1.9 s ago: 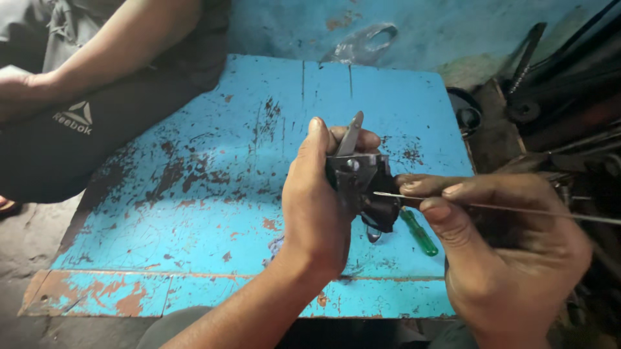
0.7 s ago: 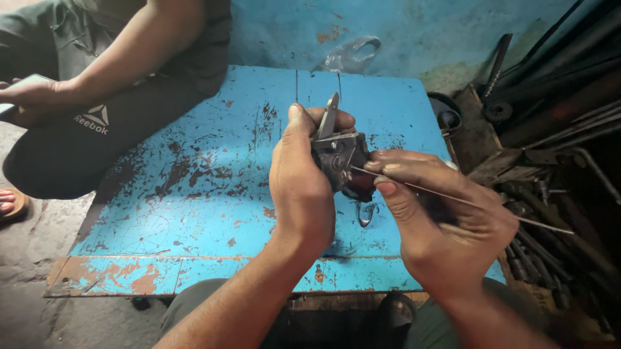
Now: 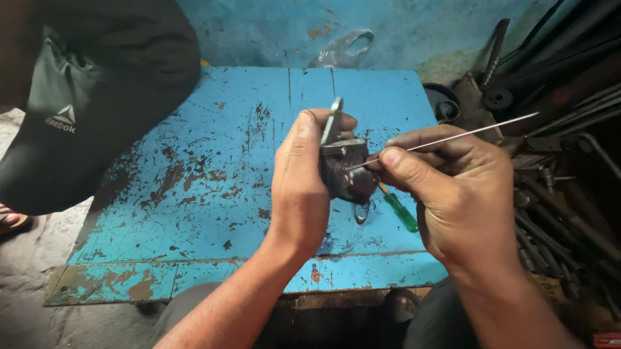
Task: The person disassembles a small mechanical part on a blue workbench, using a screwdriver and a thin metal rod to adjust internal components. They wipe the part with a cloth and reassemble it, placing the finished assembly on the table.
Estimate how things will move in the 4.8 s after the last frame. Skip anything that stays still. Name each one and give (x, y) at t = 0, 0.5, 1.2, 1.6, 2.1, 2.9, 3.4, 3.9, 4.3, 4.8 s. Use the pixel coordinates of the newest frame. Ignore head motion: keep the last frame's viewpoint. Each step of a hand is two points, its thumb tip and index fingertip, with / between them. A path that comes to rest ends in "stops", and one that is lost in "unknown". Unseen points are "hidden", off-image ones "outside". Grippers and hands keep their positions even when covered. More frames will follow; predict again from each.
black carburetor housing with metal lever: (345, 169) (335, 168) (348, 162) (345, 164) (329, 182) (333, 169) (332, 170) (332, 170) (332, 170) (336, 174)
thin bent metal rod: (443, 141) (441, 152) (451, 151) (443, 197) (459, 142) (472, 133) (456, 111) (473, 121) (448, 138) (420, 156)
left hand: (301, 119)/(349, 130) (285, 114)/(333, 126) (323, 137)/(340, 132) (315, 134)/(331, 147) (317, 135)/(340, 153) (293, 117)/(338, 127) (296, 116)/(337, 126) (296, 118)/(338, 130) (293, 118)/(334, 129) (298, 120)/(339, 131)
right hand: (393, 153)/(393, 144) (373, 162)/(375, 164) (359, 173)/(356, 183) (342, 187)/(347, 176) (369, 175)/(364, 171) (391, 145)/(379, 138) (387, 147)/(427, 93) (417, 137)/(422, 128) (389, 147)/(384, 147) (376, 160)/(372, 167)

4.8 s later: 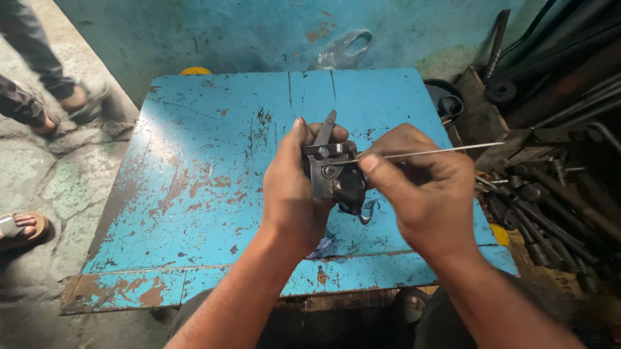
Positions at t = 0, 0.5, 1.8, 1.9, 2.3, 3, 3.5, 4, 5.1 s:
black carburetor housing with metal lever: (335, 174) (334, 175) (331, 171) (332, 171) (329, 172) (349, 168) (355, 162) (353, 164) (276, 159)
thin bent metal rod: (417, 153) (423, 143) (409, 157) (420, 145) (409, 157) (427, 137) (426, 135) (425, 136) (338, 215)
left hand: (295, 122)/(336, 132) (296, 124)/(337, 133) (291, 127)/(329, 131) (290, 127)/(328, 132) (289, 130)/(328, 134) (302, 128)/(347, 125) (309, 122)/(346, 124) (308, 121)/(346, 120) (232, 137)/(265, 123)
right hand: (373, 159)/(369, 166) (376, 156)/(372, 164) (367, 161)/(363, 166) (370, 156)/(366, 162) (367, 161)/(362, 168) (387, 145)/(379, 151) (398, 139)/(388, 144) (399, 139)/(387, 146) (333, 223)/(316, 158)

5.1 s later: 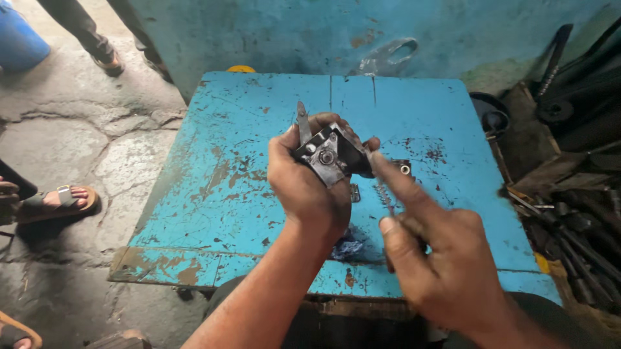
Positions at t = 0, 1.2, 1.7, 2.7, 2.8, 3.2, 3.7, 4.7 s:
black carburetor housing with metal lever: (332, 155) (322, 153) (322, 154) (330, 157) (331, 155) (333, 157) (319, 156) (304, 147)
thin bent metal rod: (393, 215) (380, 235) (379, 237) (378, 225) (378, 224) (377, 222) (375, 220) (379, 238)
left hand: (292, 130)/(326, 120) (271, 126)/(315, 115) (271, 127)/(312, 116) (292, 137)/(328, 117) (291, 133)/(326, 116) (269, 124)/(320, 125) (250, 120)/(306, 123) (233, 117)/(285, 103)
right hand: (386, 223)/(377, 157) (366, 238)/(349, 188) (366, 238)/(350, 192) (364, 229)/(351, 178) (365, 228)/(352, 177) (366, 230)/(356, 172) (365, 223)/(350, 173) (372, 257)/(341, 215)

